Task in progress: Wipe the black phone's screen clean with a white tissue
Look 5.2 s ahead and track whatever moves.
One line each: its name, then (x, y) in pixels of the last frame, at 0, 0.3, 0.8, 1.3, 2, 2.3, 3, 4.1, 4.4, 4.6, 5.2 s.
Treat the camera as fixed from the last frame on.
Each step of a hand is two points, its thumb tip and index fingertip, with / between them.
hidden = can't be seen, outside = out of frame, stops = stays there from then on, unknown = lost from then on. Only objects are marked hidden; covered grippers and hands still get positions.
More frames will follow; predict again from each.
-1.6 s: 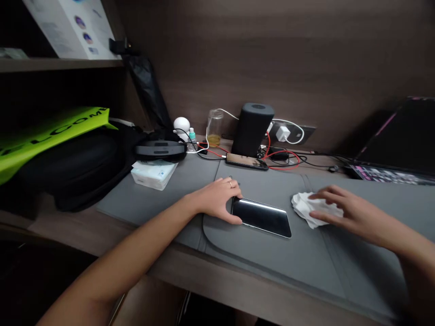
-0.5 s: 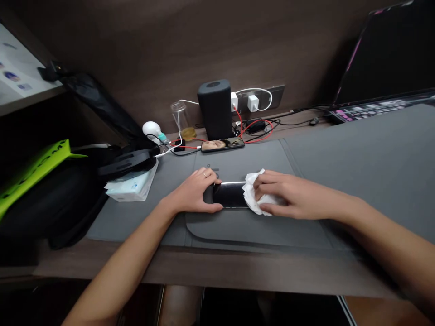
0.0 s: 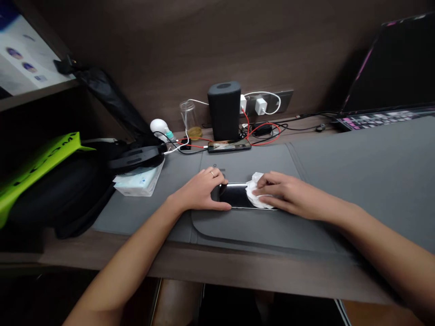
white tissue: (257, 191) (242, 192) (263, 188) (230, 190) (273, 195) (268, 191) (268, 191) (231, 186) (250, 187) (265, 191) (250, 191)
right hand: (263, 198)/(254, 200) (244, 198)/(237, 200) (267, 196)/(261, 200) (235, 196)/(235, 202) (277, 197)/(278, 204) (272, 194)/(271, 200) (273, 195)/(268, 201) (237, 198)/(231, 201) (254, 198)/(249, 201) (272, 201)/(264, 203) (257, 199)/(249, 202)

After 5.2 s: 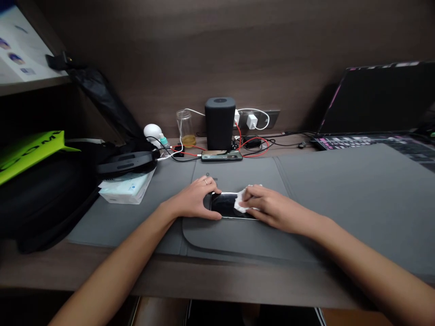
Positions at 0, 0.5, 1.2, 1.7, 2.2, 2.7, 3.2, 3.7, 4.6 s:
white tissue: (241, 201) (216, 197) (237, 199) (257, 202) (241, 196) (240, 199) (249, 195) (224, 197) (262, 199)
right hand: (248, 209)/(240, 212) (223, 208)/(218, 211) (241, 209)/(235, 212) (263, 213)/(254, 216) (244, 210)/(235, 211) (243, 210)/(233, 209) (253, 207)/(243, 207) (231, 209)/(222, 207) (265, 212)/(253, 210)

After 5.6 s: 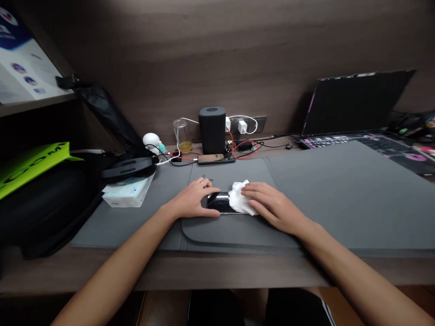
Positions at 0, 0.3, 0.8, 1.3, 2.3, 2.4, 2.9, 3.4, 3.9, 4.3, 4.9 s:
white tissue: (240, 197) (237, 196) (237, 196) (232, 198) (235, 201) (235, 200) (233, 204) (232, 201) (239, 199) (238, 198) (240, 200)
left hand: (221, 218)/(223, 192) (222, 218)/(222, 185) (217, 209)/(219, 185) (221, 222)/(226, 186) (231, 218)/(231, 196) (231, 217)/(230, 196) (227, 204)/(233, 196) (230, 210)/(231, 188) (217, 217)/(219, 194) stops
right hand: (252, 205)/(239, 198) (243, 212)/(230, 203) (244, 208)/(236, 180) (239, 212)/(226, 202) (245, 205)/(232, 193) (244, 206)/(233, 199) (239, 212)/(229, 204) (238, 215)/(228, 204) (247, 212)/(235, 207) (244, 210)/(235, 209) (245, 212)/(239, 212)

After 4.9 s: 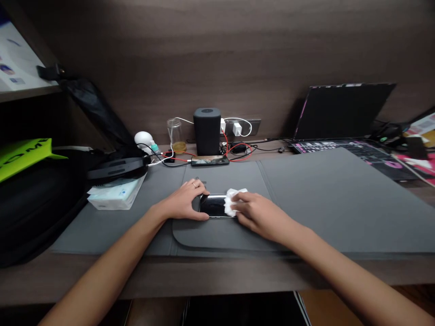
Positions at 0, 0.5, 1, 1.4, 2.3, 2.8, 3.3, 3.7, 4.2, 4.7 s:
white tissue: (232, 201) (208, 200) (202, 199) (236, 200) (210, 201) (209, 201) (218, 201) (230, 207) (239, 200) (220, 201)
right hand: (237, 212)/(231, 212) (213, 210)/(212, 213) (211, 208)/(209, 213) (238, 209)/(230, 210) (219, 208)/(214, 210) (215, 209)/(213, 212) (223, 209)/(220, 211) (234, 214)/(227, 214) (242, 207)/(235, 208) (226, 210)/(221, 210)

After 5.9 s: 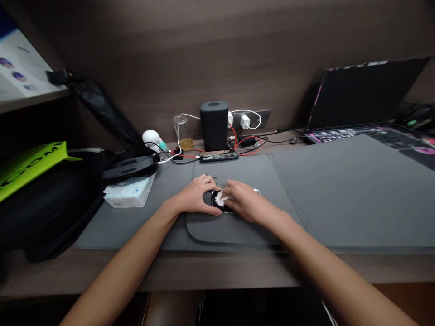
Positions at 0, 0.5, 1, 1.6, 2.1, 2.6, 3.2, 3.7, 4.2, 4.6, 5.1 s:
white tissue: (220, 198) (223, 198) (249, 200) (244, 197) (214, 197) (234, 200) (255, 203) (244, 203) (284, 173) (290, 179) (290, 179)
left hand: (222, 214)/(222, 195) (222, 214)/(222, 194) (221, 214)/(223, 193) (222, 214)/(223, 194) (221, 214)/(220, 196) (222, 214)/(222, 194) (222, 214)/(223, 193) (222, 214)/(223, 194) (223, 214)/(223, 193) (222, 217)/(223, 180) (223, 219)/(224, 178)
right hand: (228, 199)/(224, 202) (230, 199)/(226, 204) (253, 201)/(248, 204) (247, 197)/(244, 202) (223, 199)/(220, 201) (238, 200)/(236, 204) (266, 204)/(260, 211) (253, 203)/(251, 209) (274, 185)/(272, 176) (210, 212)/(211, 190) (204, 217)/(211, 190)

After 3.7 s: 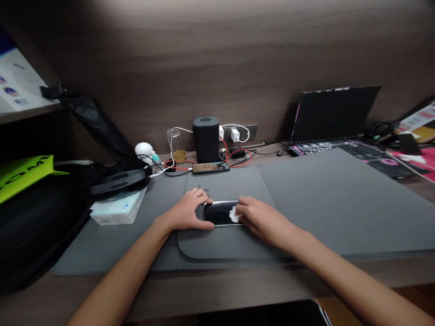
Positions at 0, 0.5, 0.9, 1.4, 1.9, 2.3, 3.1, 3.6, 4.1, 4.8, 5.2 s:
white tissue: (235, 214) (271, 183) (276, 189) (276, 189) (276, 189) (276, 189) (276, 189) (271, 188) (249, 198) (210, 209) (246, 214)
clear screen protector: hidden hidden (229, 210) (231, 211) (230, 211) (227, 212) (228, 200) (224, 191) stops
left hand: (214, 227)/(214, 206) (214, 227)/(215, 205) (213, 230)/(214, 192) (214, 232)/(215, 189) (213, 229)/(213, 187) (212, 225)/(214, 189) (206, 197)/(208, 188) (200, 190)/(201, 178) (210, 208)/(208, 206) (203, 197)/(208, 199) (201, 195)/(207, 191)
right hand: (243, 214)/(241, 220) (262, 195)/(260, 186) (201, 225)/(202, 202) (196, 231)/(202, 202) (195, 227)/(204, 204) (217, 205)/(219, 197) (254, 195)/(249, 198) (268, 187)/(266, 176) (256, 210)/(244, 203) (196, 245)/(202, 213) (237, 244)/(235, 210)

